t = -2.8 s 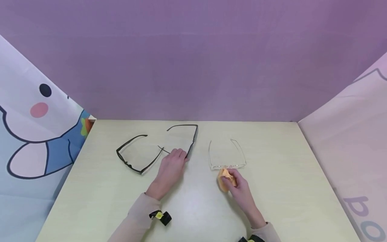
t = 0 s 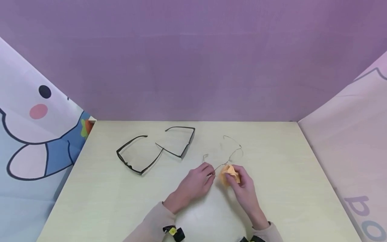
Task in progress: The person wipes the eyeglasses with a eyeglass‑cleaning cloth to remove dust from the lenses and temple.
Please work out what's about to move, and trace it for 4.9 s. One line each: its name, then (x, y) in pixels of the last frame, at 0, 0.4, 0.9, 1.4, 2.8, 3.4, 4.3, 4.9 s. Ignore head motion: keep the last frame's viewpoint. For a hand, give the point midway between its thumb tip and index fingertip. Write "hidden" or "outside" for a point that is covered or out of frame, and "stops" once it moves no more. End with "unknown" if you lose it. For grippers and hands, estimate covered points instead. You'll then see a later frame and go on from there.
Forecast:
thin wire-rimmed eyeglasses: (229, 161) (221, 163) (214, 163) (209, 164) (206, 161) stops
orange cleaning cloth: (229, 175) (227, 175) (204, 182) (209, 172) (202, 175) stops
left hand: (214, 177) (211, 182) (204, 183) (201, 185) stops
right hand: (226, 173) (223, 173) (205, 180) (209, 173) (203, 176) stops

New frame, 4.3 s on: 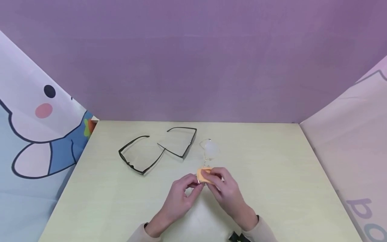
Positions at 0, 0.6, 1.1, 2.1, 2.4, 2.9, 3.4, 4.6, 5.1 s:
orange cleaning cloth: (204, 175) (205, 176) (209, 170) (206, 176) (209, 172) (210, 172) (210, 174) (212, 175) (216, 173)
right hand: (204, 176) (204, 177) (207, 172) (206, 177) (208, 174) (209, 174) (209, 176) (210, 175) (215, 172)

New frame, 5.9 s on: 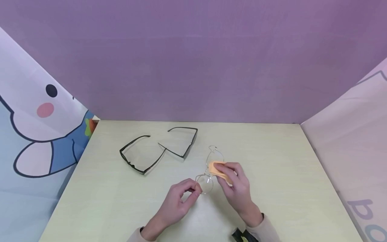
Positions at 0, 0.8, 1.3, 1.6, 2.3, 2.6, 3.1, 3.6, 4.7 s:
orange cleaning cloth: (218, 170) (225, 160) (221, 160) (216, 168) (214, 172) (225, 162) (217, 167) (214, 170) (215, 171)
right hand: (217, 168) (220, 160) (217, 161) (214, 168) (214, 170) (220, 162) (215, 167) (212, 169) (211, 171)

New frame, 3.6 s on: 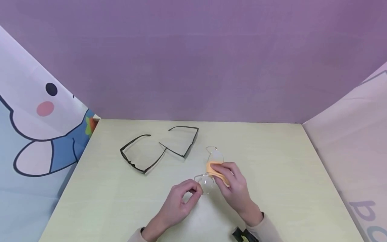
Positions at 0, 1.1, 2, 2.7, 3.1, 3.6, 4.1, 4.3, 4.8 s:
thin wire-rimmed eyeglasses: (209, 171) (210, 169) (219, 164) (216, 165) (215, 165) (215, 166) (216, 166) (218, 168) (222, 172)
orange cleaning cloth: (215, 170) (216, 172) (211, 175) (210, 170) (210, 170) (209, 168) (207, 167) (209, 171) (214, 174)
left hand: (201, 194) (200, 189) (196, 175) (195, 176) (195, 173) (196, 174) (196, 175) (197, 176) (200, 180)
right hand: (213, 169) (212, 172) (204, 172) (201, 170) (202, 171) (202, 169) (198, 168) (201, 172) (206, 176)

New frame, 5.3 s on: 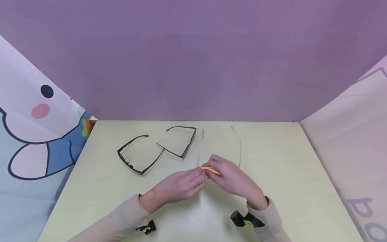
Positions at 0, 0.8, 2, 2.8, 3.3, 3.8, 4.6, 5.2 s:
thin wire-rimmed eyeglasses: (218, 169) (217, 169) (208, 166) stops
orange cleaning cloth: (210, 171) (210, 171) (223, 164) (220, 164) (221, 165) (221, 166) (220, 164) (225, 163)
left hand: (199, 177) (199, 176) (189, 176) (193, 176) stops
right hand: (202, 171) (204, 172) (219, 162) (215, 163) (216, 164) (217, 164) (217, 163) (220, 162)

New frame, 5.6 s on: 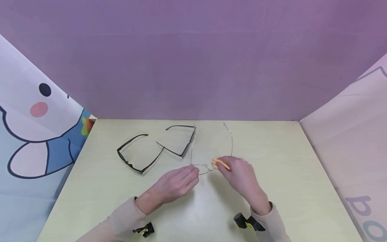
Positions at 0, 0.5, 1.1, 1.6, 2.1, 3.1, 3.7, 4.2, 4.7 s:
thin wire-rimmed eyeglasses: (210, 166) (210, 167) (210, 166) (210, 167) (207, 165) (200, 140) (190, 138) (191, 140) (192, 136)
orange cleaning cloth: (220, 163) (220, 164) (221, 164) (220, 164) (226, 161) (225, 163) (213, 163) (207, 169) (212, 166)
left hand: (193, 175) (193, 175) (193, 174) (193, 175) (192, 172) (190, 157) (187, 154) (187, 154) (188, 159)
right hand: (216, 163) (216, 163) (216, 163) (217, 164) (221, 160) (221, 161) (211, 160) (206, 165) (210, 162)

